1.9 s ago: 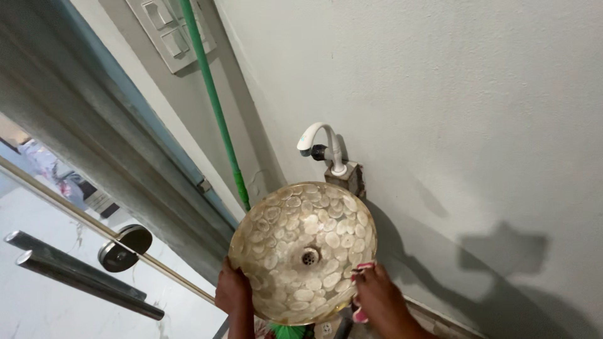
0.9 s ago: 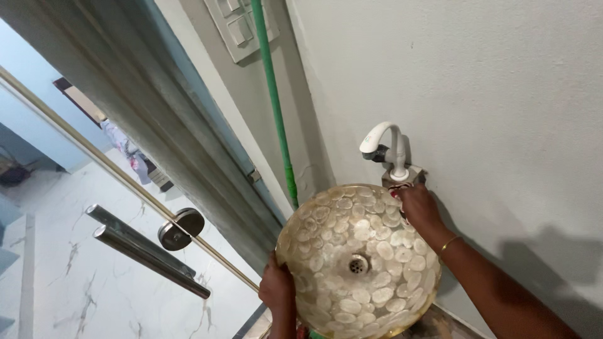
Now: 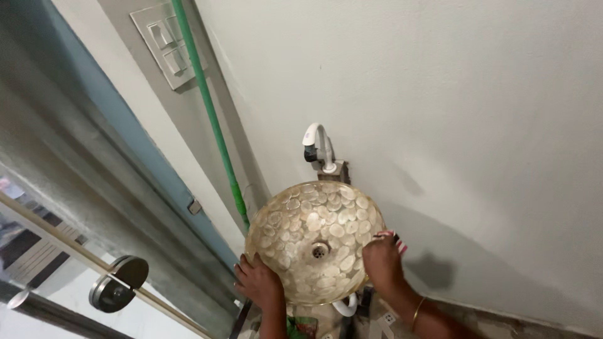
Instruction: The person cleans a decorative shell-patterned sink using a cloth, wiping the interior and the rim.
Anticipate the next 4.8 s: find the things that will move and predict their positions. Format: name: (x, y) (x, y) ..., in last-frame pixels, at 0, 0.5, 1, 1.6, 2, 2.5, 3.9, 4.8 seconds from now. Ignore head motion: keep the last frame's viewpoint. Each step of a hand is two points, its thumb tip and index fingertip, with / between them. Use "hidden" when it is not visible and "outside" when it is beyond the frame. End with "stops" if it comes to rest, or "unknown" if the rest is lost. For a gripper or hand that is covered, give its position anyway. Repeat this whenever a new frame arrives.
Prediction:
small pink, white and black patterned cloth: (393, 241) (365, 260) (338, 278) (337, 197) (344, 215) (320, 284) (275, 215) (295, 189)
left hand: (260, 267)/(254, 257) (262, 272)/(251, 258) (256, 277)/(253, 261) (255, 276)/(253, 263) (255, 277)/(250, 260) (248, 270)/(242, 265) (248, 270)/(244, 268) (248, 270)/(245, 270)
right hand: (375, 253)/(378, 258) (333, 293)/(334, 296) (347, 288)/(348, 288) (348, 210)/(338, 203) (349, 228)/(346, 222) (321, 305)/(318, 300) (281, 235)/(269, 214) (291, 211)/(289, 194)

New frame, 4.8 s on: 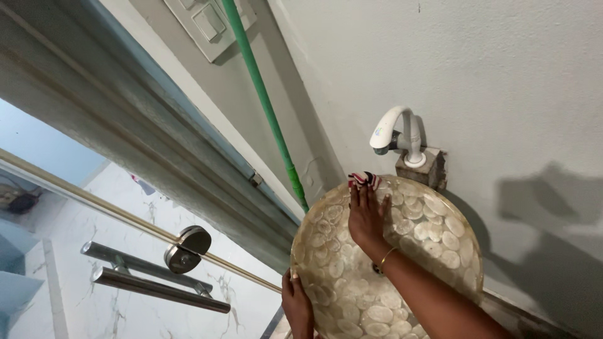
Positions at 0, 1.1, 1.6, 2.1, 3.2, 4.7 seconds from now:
small pink, white and black patterned cloth: (363, 181) (338, 201) (324, 223) (331, 217) (290, 257) outside
left hand: (293, 275)/(293, 269) (294, 274)/(293, 269) (295, 274)/(293, 267) (293, 274)/(290, 268) (288, 272)/(283, 268) (279, 277)/(280, 272)
right hand: (354, 209)/(355, 186) (335, 232)/(331, 207) (323, 258)/(318, 229) (330, 247)/(326, 220) (305, 263)/(289, 260) outside

